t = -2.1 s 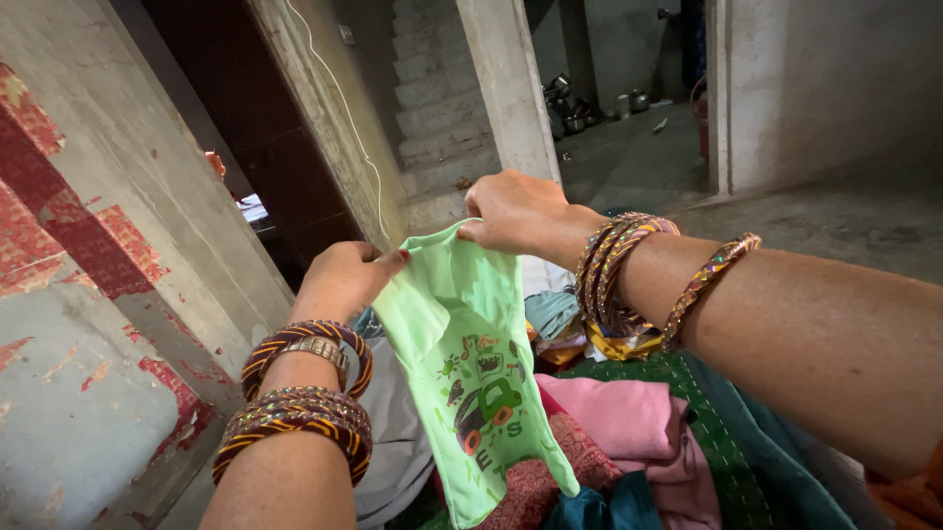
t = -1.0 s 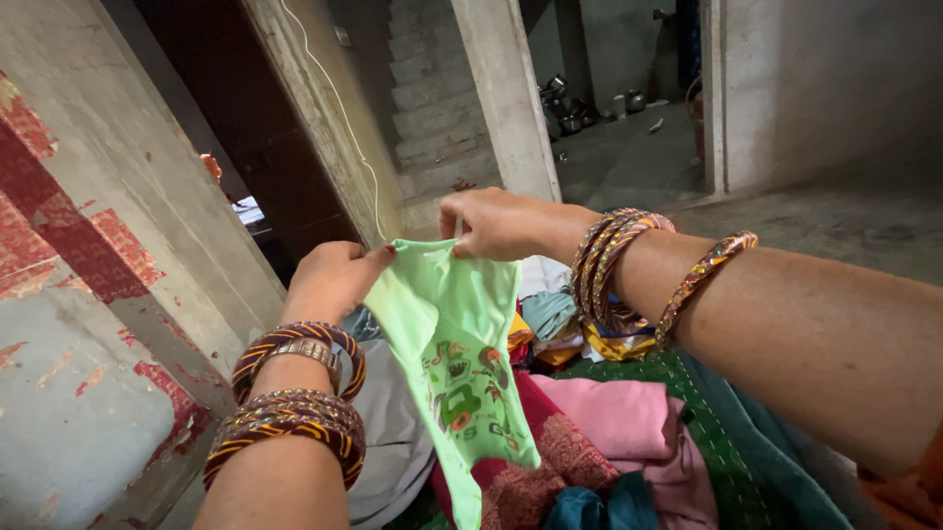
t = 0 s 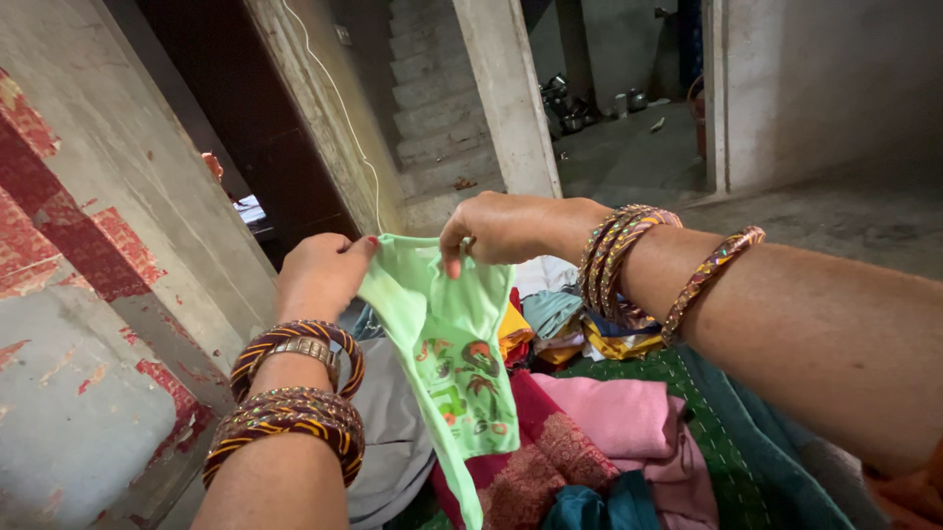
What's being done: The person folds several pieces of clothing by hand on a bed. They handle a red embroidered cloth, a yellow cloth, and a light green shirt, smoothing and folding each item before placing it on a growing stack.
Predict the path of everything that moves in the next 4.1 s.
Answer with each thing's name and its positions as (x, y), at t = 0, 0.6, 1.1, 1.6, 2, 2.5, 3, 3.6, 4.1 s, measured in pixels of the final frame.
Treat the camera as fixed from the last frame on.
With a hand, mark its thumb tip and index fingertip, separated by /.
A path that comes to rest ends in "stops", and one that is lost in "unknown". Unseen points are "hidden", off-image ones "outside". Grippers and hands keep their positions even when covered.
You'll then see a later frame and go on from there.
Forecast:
light green printed shirt: (457, 359) (467, 368) (467, 349) (464, 360) (462, 368) (476, 352) (478, 356) (489, 353) (489, 356)
left hand: (373, 238)/(354, 264) (402, 253)/(382, 268) (414, 242)/(396, 258) (400, 247)/(384, 261) (413, 238)/(399, 250) (425, 252)/(420, 252) (426, 259)/(427, 257) (462, 285)/(457, 261) (450, 290)/(455, 249)
right hand: (485, 252)/(453, 274) (490, 251)/(449, 252) (454, 256)/(445, 262) (438, 259)/(431, 268) (429, 261)/(424, 271) (435, 266)/(432, 269) (439, 261)/(436, 266) (447, 257)/(442, 261) (458, 251)/(447, 257)

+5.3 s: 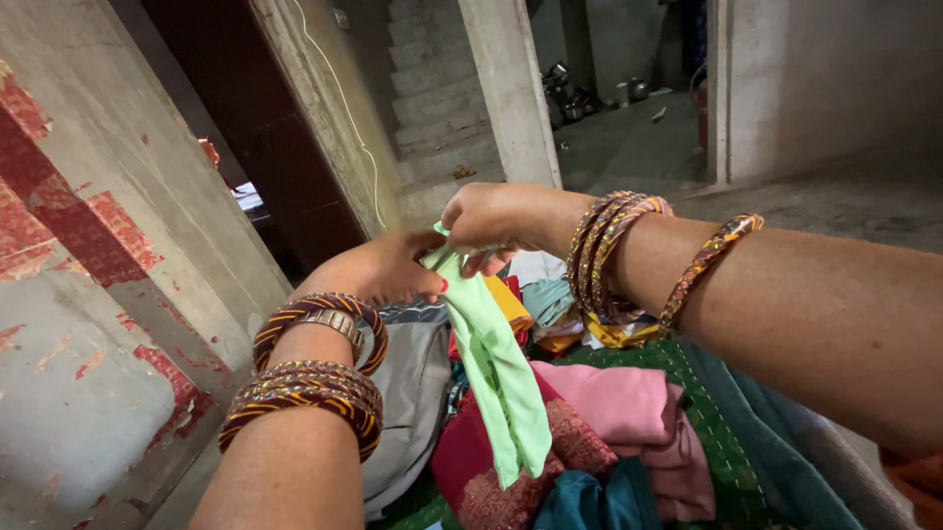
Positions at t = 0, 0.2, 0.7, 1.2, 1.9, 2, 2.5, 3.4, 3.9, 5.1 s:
light green printed shirt: (494, 355) (493, 359) (485, 366) (487, 373) (483, 380) (485, 379) (489, 384) (483, 376) (486, 347) (482, 278)
left hand: (440, 289)/(454, 252) (436, 287)/(450, 249) (434, 282)/(446, 256) (433, 281)/(447, 260) (432, 279)/(445, 253) (433, 279)/(447, 250) (437, 282)/(456, 256) (433, 274)/(442, 254) (424, 241)/(416, 228) (457, 277)/(448, 270)
right hand: (464, 249)/(444, 234) (459, 248)/(443, 234) (452, 252)/(438, 255) (453, 255)/(438, 261) (465, 255)/(428, 244) (468, 256)/(429, 242) (479, 264)/(459, 250) (452, 284)/(444, 255) (430, 258)/(433, 238) (436, 152)/(427, 142)

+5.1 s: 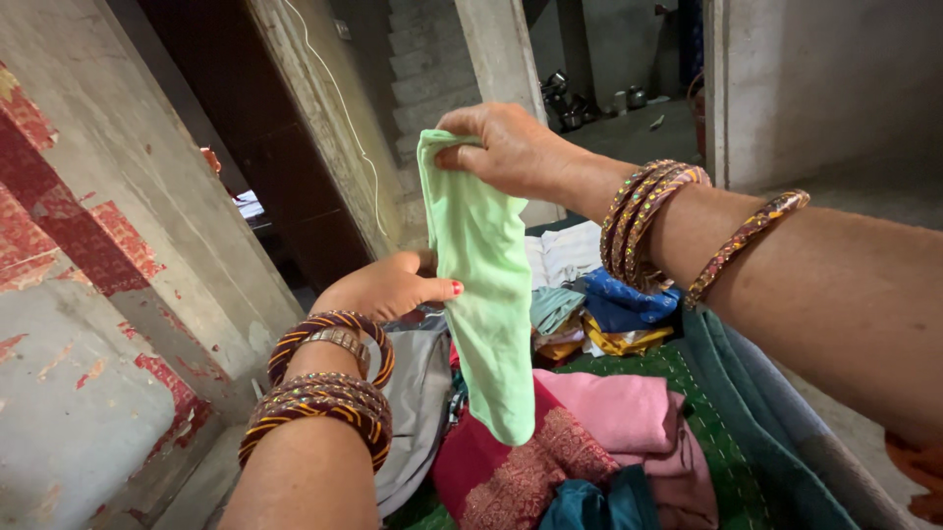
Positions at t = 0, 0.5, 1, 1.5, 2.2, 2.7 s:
light green printed shirt: (485, 287) (473, 279) (472, 273) (472, 278) (511, 292) (477, 279)
left hand: (460, 286)/(450, 279) (439, 278)/(441, 267) (434, 269)/(431, 262) (455, 257)/(452, 266) (475, 227)/(503, 214) (440, 209)/(462, 191)
right hand: (440, 162)/(431, 152) (440, 145)/(434, 134) (448, 134)/(444, 118) (476, 137)/(478, 127) (501, 221)/(500, 215) (489, 256)/(499, 265)

